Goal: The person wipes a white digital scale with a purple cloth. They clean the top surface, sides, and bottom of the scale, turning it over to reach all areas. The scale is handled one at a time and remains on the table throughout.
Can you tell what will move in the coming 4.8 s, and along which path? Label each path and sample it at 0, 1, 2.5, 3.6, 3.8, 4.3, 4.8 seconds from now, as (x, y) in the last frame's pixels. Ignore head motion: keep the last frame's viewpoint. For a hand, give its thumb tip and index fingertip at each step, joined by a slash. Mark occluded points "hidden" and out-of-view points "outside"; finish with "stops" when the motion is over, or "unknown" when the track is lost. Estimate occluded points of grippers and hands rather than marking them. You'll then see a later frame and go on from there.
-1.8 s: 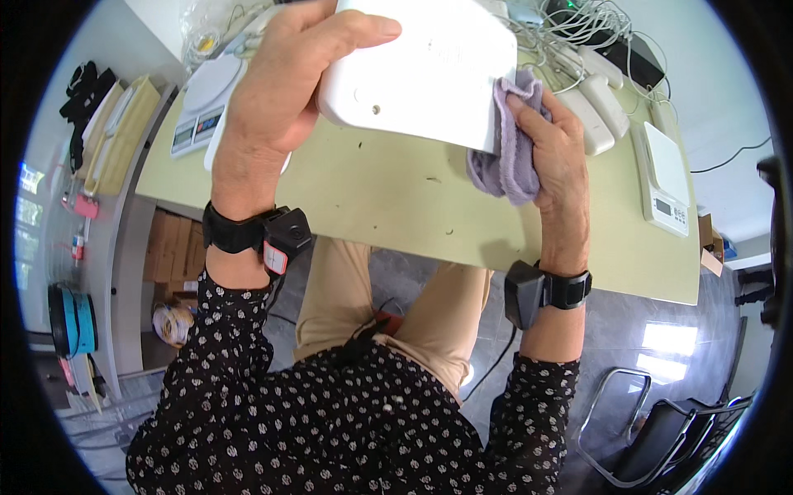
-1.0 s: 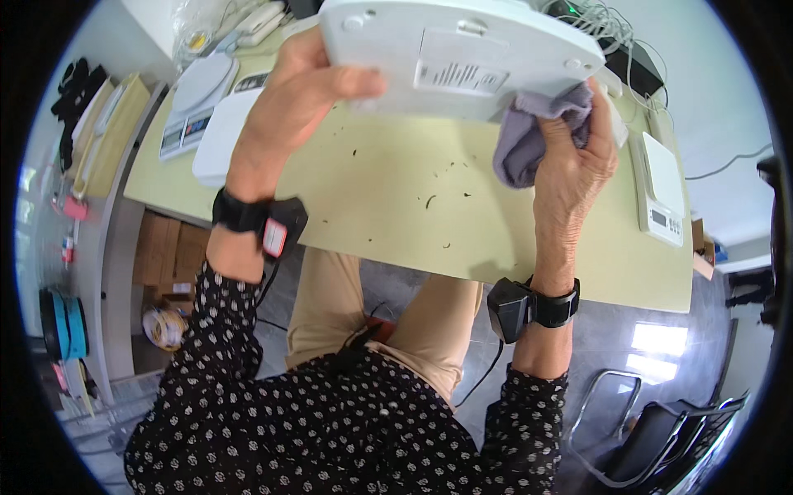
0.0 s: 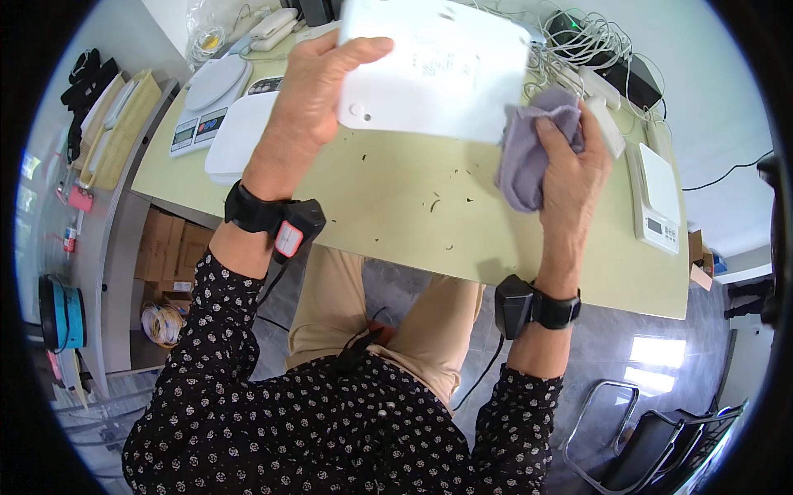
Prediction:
white digital scale: (434, 71) (391, 74) (401, 168) (409, 170) (410, 167) stops
purple cloth: (533, 148) (525, 177) (363, 181) (369, 193) (478, 214) (462, 166) (476, 154)
left hand: (384, 44)/(389, 35) (334, 64)/(351, 67) (338, 131)/(360, 117) (344, 129)/(367, 123) (352, 133)/(369, 118) (356, 131)/(374, 123) (354, 123)/(377, 122)
right hand: (545, 123)/(559, 101) (521, 159)/(527, 126) (354, 225)/(363, 207) (366, 237)/(362, 221) (464, 228)/(465, 212) (462, 158)/(451, 137) (474, 137)/(470, 123)

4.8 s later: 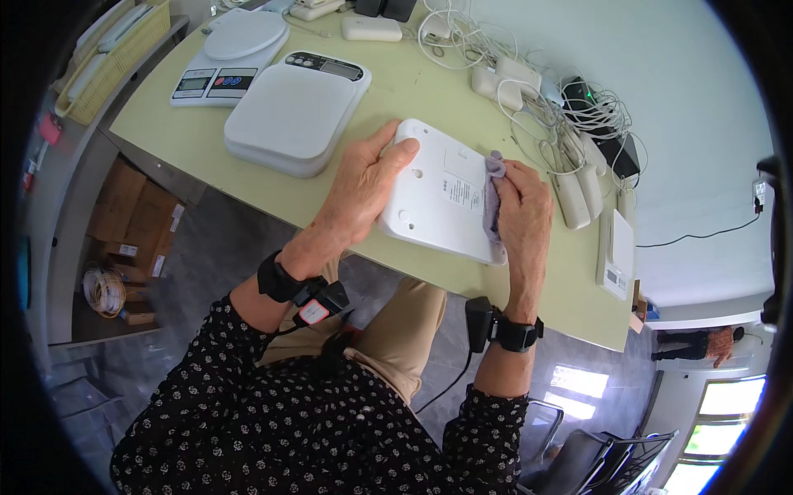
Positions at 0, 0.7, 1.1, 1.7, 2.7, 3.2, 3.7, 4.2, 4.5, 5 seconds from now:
purple cloth: (494, 193) (413, 162) (411, 176) (476, 239) (456, 162) (451, 165) (416, 169) (411, 191) (413, 205) (510, 259)
left hand: (412, 139)/(424, 142) (389, 133)/(413, 126) (393, 137)/(414, 126) (395, 132)/(415, 126) (413, 158)/(411, 124) (408, 160)/(410, 128) (396, 139)/(407, 119) (406, 146)/(420, 130) (403, 145)/(416, 132) (401, 137)/(418, 135)
right hand: (498, 179)/(496, 165) (417, 158)/(412, 140) (416, 179)/(411, 162) (477, 243)/(468, 219) (464, 153)/(458, 137) (457, 163)/(450, 146) (419, 175)/(415, 159) (404, 221)/(399, 202) (401, 252)/(393, 234) (515, 269)/(510, 255)

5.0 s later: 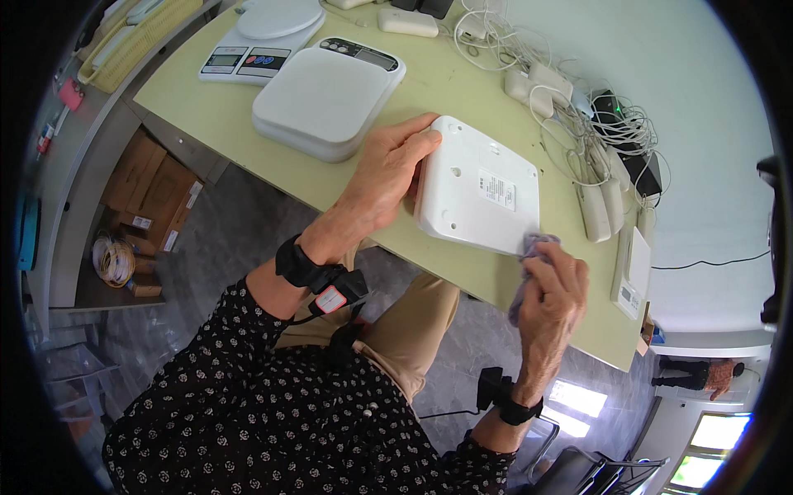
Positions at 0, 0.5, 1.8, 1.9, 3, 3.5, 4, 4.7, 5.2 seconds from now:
purple cloth: (530, 265) (437, 183) (467, 141) (479, 150) (516, 199) (492, 156) (515, 190) (487, 178) (458, 131)
left hand: (433, 131)/(450, 131) (424, 145)/(446, 140) (431, 129)/(441, 126) (431, 135)/(437, 123) (424, 124)/(429, 113) (450, 157)/(443, 128) (443, 163)/(440, 122) (440, 162)/(442, 124) (430, 151)/(438, 126)
right hand: (534, 276)/(531, 261) (437, 171)/(435, 155) (451, 154)/(448, 132) (478, 154)/(474, 136) (520, 183)/(517, 159) (485, 148)/(485, 130) (516, 184)/(515, 168) (537, 192)/(544, 162) (462, 160)/(466, 134)

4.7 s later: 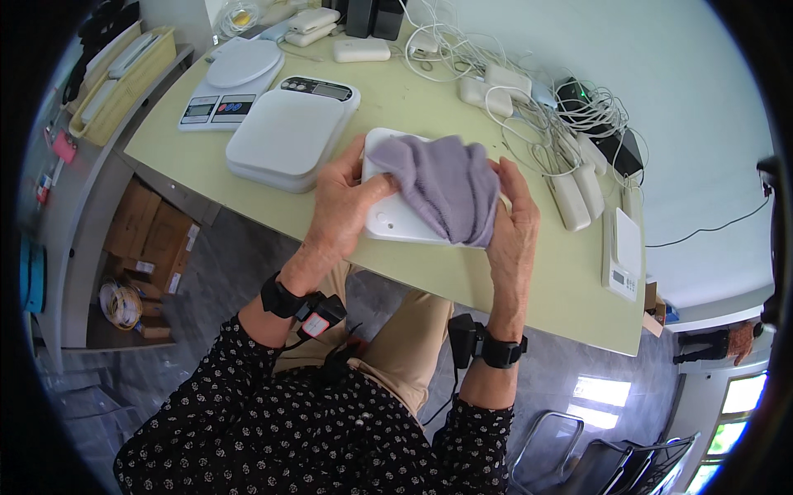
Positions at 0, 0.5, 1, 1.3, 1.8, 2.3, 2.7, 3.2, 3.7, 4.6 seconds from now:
white digital scale: (430, 189) (427, 189) (427, 189) (424, 194) (429, 196) (427, 194) (430, 185) (450, 149) (466, 108) (470, 115)
purple cloth: (446, 186) (405, 146) (456, 171) (391, 160) (396, 180) (377, 189) (429, 143) (541, 197) (571, 215) (571, 215)
left hand: (397, 178)/(396, 142) (386, 169)/(392, 144) (387, 160)/(397, 144) (367, 149)/(385, 142) (362, 148)/(387, 139) (362, 154)/(387, 148) (387, 165)/(386, 140) (388, 132)/(385, 100) (401, 80)/(395, 35) (420, 82)/(414, 45)
right hand: (499, 191)/(504, 161) (418, 173)/(419, 147) (465, 196)/(465, 168) (385, 204)/(394, 182) (397, 223)/(395, 194) (389, 227)/(382, 215) (425, 176)/(429, 159) (546, 196)/(561, 184) (545, 139)/(513, 129) (551, 140)/(497, 131)

